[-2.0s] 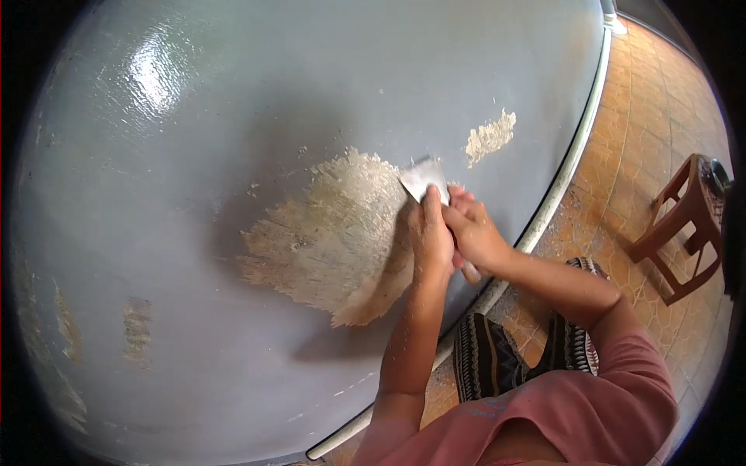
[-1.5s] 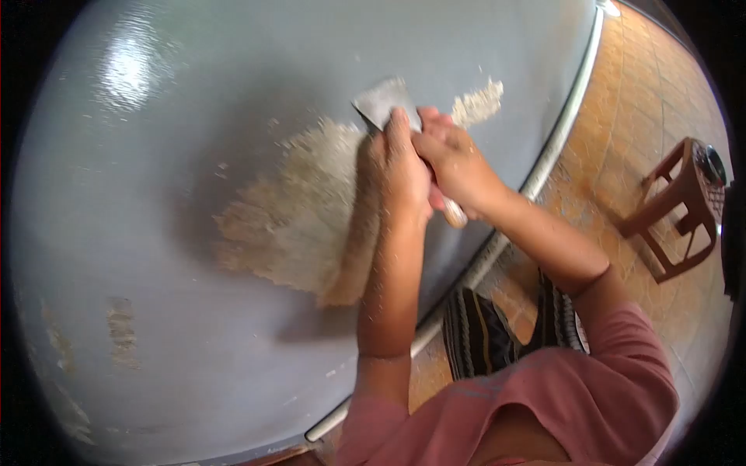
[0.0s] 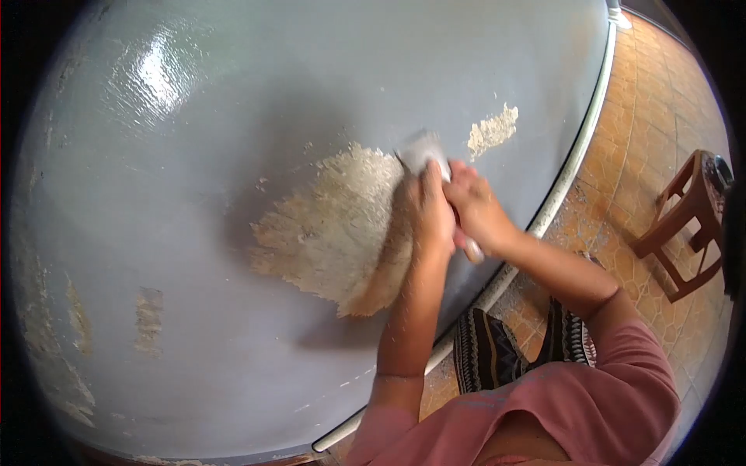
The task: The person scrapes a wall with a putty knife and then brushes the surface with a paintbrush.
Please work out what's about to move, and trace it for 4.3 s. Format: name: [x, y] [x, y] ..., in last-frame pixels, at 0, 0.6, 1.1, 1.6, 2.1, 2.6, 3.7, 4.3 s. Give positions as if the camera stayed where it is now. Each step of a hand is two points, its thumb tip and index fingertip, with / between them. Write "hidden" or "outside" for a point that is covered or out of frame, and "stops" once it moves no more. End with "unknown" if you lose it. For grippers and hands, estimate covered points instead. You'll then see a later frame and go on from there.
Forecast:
metal putty knife with wooden handle: [435, 181] [432, 169] [446, 195] [441, 184] [444, 197] [445, 185] [447, 196] [445, 195]
left hand: [430, 163]/[453, 167] [428, 149]/[455, 156] [437, 174]/[459, 180] [434, 165]/[463, 173] [439, 179]/[456, 182] [439, 166]/[464, 174] [439, 175]/[463, 179] [442, 181]/[463, 189]
right hand: [442, 184]/[444, 211] [442, 176]/[446, 205] [450, 191]/[448, 214] [445, 188]/[450, 212] [446, 187]/[444, 214] [453, 186]/[456, 214] [454, 185]/[447, 200] [452, 199]/[454, 223]

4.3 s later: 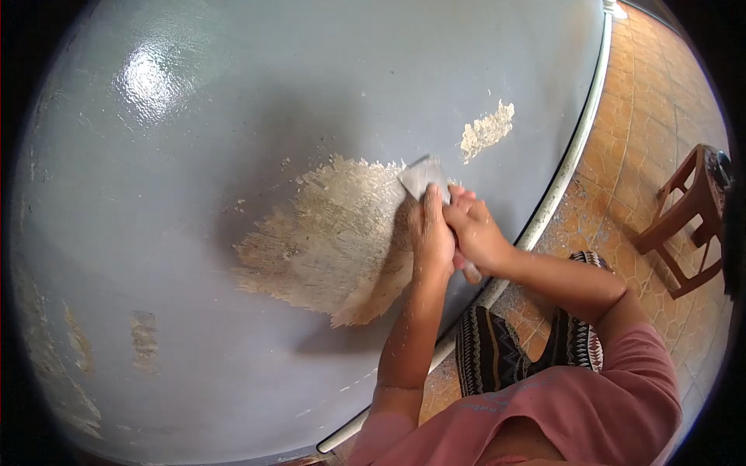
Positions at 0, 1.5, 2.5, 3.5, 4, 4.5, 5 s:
metal putty knife with wooden handle: [437, 204] [412, 220] [419, 187] [425, 214] [423, 192] [411, 197] [406, 219]
left hand: [433, 189]/[456, 195] [291, 345]/[259, 344] [301, 344]/[264, 343] unknown
right hand: [444, 208]/[447, 233] [416, 235]/[415, 199] [423, 207]/[423, 169] [434, 236]/[427, 198] [433, 214]/[430, 181] [420, 216]/[417, 177] [416, 239]/[411, 199]

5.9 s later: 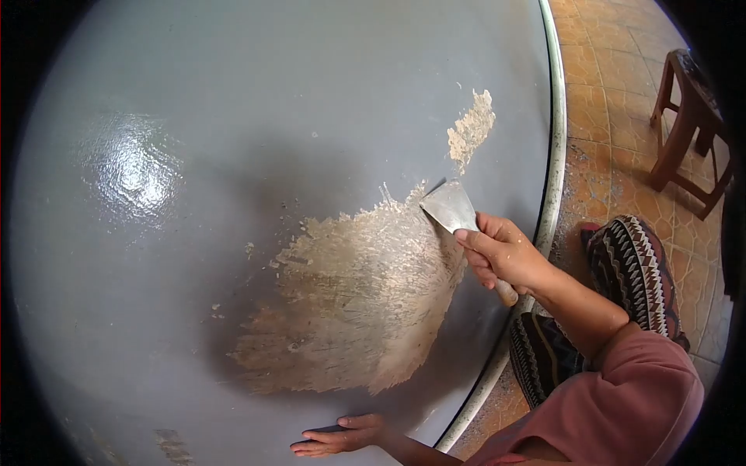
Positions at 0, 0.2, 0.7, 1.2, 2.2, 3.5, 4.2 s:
metal putty knife with wooden handle: [465, 230] [451, 206] [457, 244] [433, 185] [452, 228] [452, 220] [455, 221]
right hand: [460, 233]/[461, 241] [449, 209]/[454, 217] [451, 248]/[447, 245] [436, 200]/[436, 204] [451, 232]/[464, 234] [456, 223]/[459, 224] [453, 222]/[457, 222]

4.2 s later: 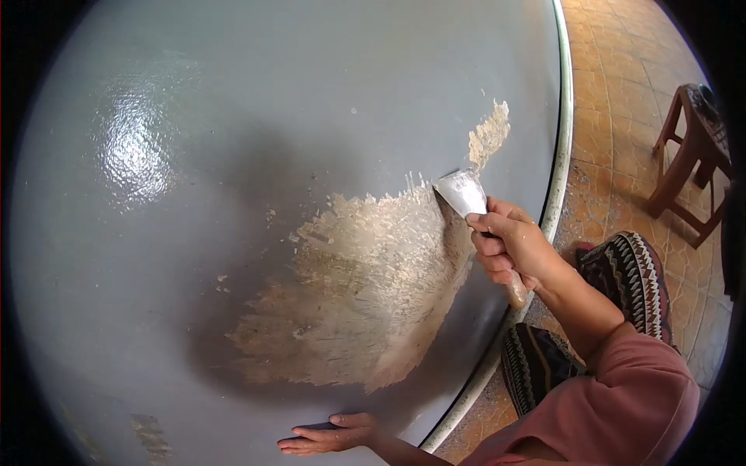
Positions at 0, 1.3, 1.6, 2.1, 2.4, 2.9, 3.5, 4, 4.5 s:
metal putty knife with wooden handle: [476, 217] [445, 209] [441, 206] [433, 247] [446, 248] [429, 211] [400, 314] [404, 328] [421, 300]
left hand: [331, 419]/[291, 428] [329, 427]/[288, 435] [329, 425]/[290, 431] [463, 392]/[439, 360] [438, 236]/[454, 204] [420, 207]/[452, 180] [399, 311]/[422, 316] [401, 326]/[423, 332] [416, 296]/[426, 279]
right hand: [474, 218]/[477, 218] [444, 215]/[444, 213] [437, 216]/[441, 207] [449, 270]/[418, 218] [493, 270]/[454, 229] [500, 234]/[461, 206] unknown

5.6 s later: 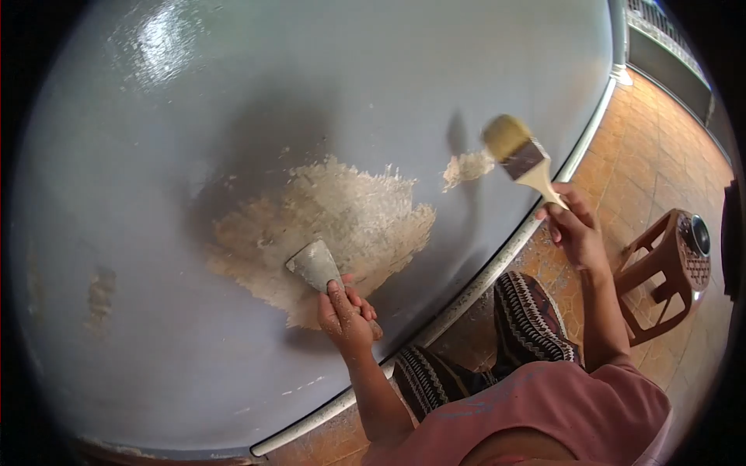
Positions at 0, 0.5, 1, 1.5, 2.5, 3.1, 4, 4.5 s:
metal putty knife with wooden handle: [330, 285] [311, 292] [319, 312] stops
paintbrush with pale handle: [527, 163] [398, 220] [307, 256] [337, 366] [424, 265] [414, 215] hidden [228, 334]
left hand: [330, 282]/[350, 278] [309, 291]/[330, 288] [318, 312]/[338, 312] stops
right hand: [555, 205]/[547, 188] [462, 236]/[452, 211] [476, 166]/[465, 140] [452, 263]/[437, 240] [470, 255]/[465, 242] [471, 226]/[465, 207] [405, 221]/[386, 187] [464, 155]/[448, 125]

